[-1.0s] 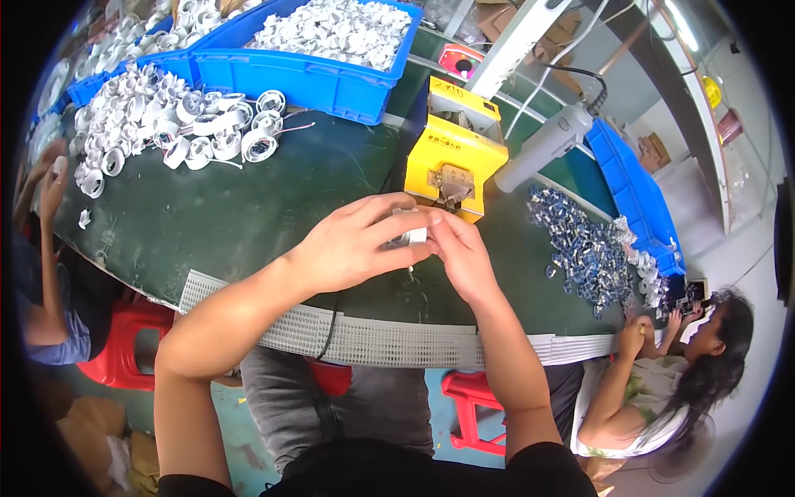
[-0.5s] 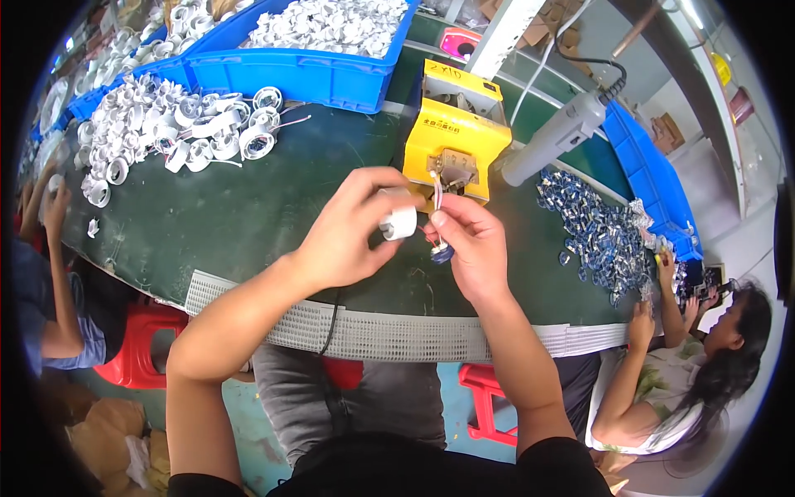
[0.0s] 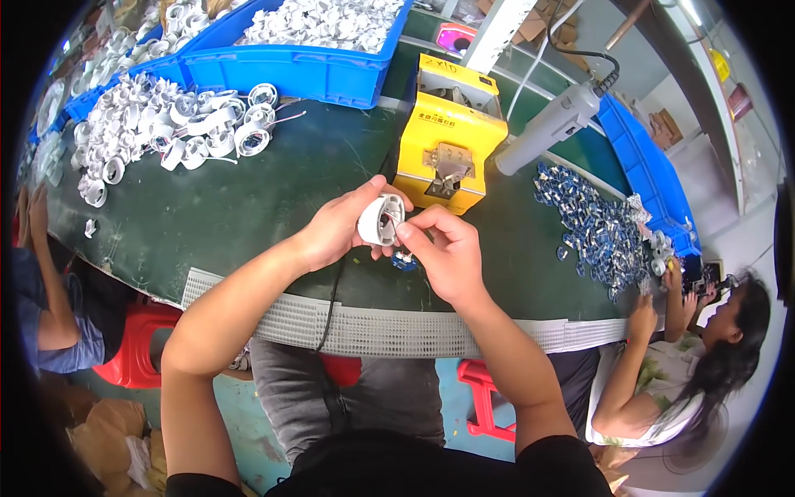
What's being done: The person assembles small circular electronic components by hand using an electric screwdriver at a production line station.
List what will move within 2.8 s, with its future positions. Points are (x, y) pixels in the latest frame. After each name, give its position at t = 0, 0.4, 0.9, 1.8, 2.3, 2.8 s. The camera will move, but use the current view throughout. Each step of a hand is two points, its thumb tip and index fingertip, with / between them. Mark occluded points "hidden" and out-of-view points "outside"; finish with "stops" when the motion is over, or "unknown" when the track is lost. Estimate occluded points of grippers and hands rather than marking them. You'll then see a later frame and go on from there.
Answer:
white round plastic housing: (381, 220) (391, 229) (378, 199) (384, 214) (393, 217) (416, 209)
small blue circuit board with wires: (405, 260) (414, 265) (404, 250) (387, 223) (394, 218) (418, 210)
left hand: (378, 176)/(408, 208) (390, 190)/(413, 214) (358, 163)/(391, 167) (367, 166)/(400, 166) (378, 177)/(413, 173) (378, 176)/(386, 166)
right hand: (400, 230)/(401, 230) (403, 225)/(406, 216) (417, 217)/(424, 205) (395, 225)/(401, 210) (402, 219)/(413, 205) (426, 207)/(435, 187)

